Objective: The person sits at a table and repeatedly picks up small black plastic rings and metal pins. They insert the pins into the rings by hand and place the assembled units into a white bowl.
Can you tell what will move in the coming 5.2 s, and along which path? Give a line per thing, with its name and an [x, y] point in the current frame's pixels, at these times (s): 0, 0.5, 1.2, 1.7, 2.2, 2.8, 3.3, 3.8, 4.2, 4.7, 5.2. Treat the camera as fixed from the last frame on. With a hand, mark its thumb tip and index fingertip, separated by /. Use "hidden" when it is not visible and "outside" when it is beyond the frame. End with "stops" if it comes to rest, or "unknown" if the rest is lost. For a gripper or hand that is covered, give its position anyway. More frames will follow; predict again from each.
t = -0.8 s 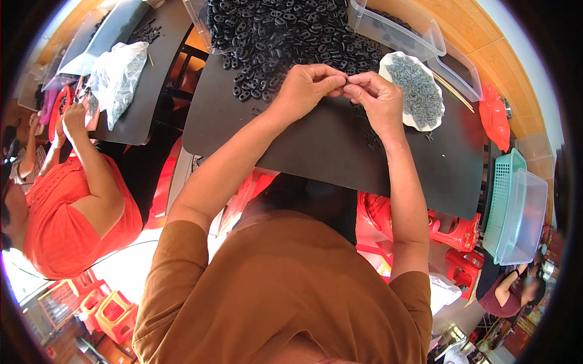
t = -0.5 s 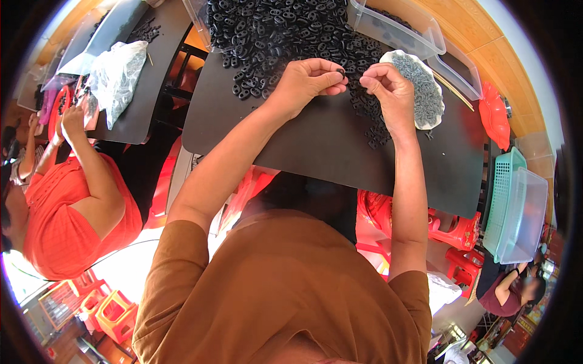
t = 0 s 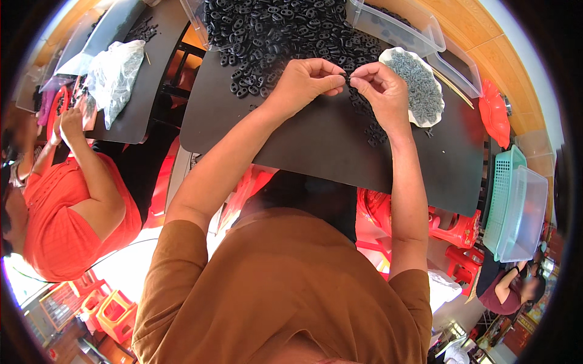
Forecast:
small black plastic insert piece: [346, 77] [348, 80] [347, 80] [347, 81] [346, 80] [346, 81] [349, 81] [348, 82] [344, 81] [336, 83] [335, 82]
black plastic oval ring: hidden hidden hidden hidden hidden hidden hidden hidden [273, 58] [308, 56] [333, 77]
left hand: [341, 80]/[341, 76] [342, 82]/[342, 79] [343, 84]/[341, 82] [345, 85]/[343, 83] [343, 82]/[341, 80] [345, 86]/[342, 85] [346, 82]/[344, 82] [343, 87]/[346, 83] [275, 65]/[272, 53] [305, 61]/[307, 52] [326, 78]/[329, 71]
right hand: [352, 79]/[355, 76] [353, 82]/[355, 77] [353, 82]/[353, 77] [351, 83]/[352, 77] [352, 84]/[353, 80] [351, 83]/[356, 87] [353, 78]/[356, 82] [350, 77]/[351, 80] [347, 82]/[345, 79] [338, 87]/[339, 80] [335, 90]/[342, 75]

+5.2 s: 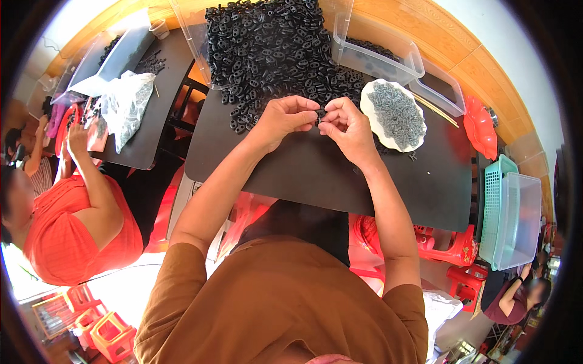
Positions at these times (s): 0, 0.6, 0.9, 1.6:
black plastic oval ring: [320, 113] [319, 115] [319, 115] [316, 127]
left hand: [313, 114]/[316, 108] [312, 115]/[315, 109] [313, 116]/[315, 110] [309, 130]/[312, 124]
right hand: [321, 125]/[327, 111] [320, 126]/[326, 113] [320, 126]/[326, 113] [317, 133]/[320, 121]

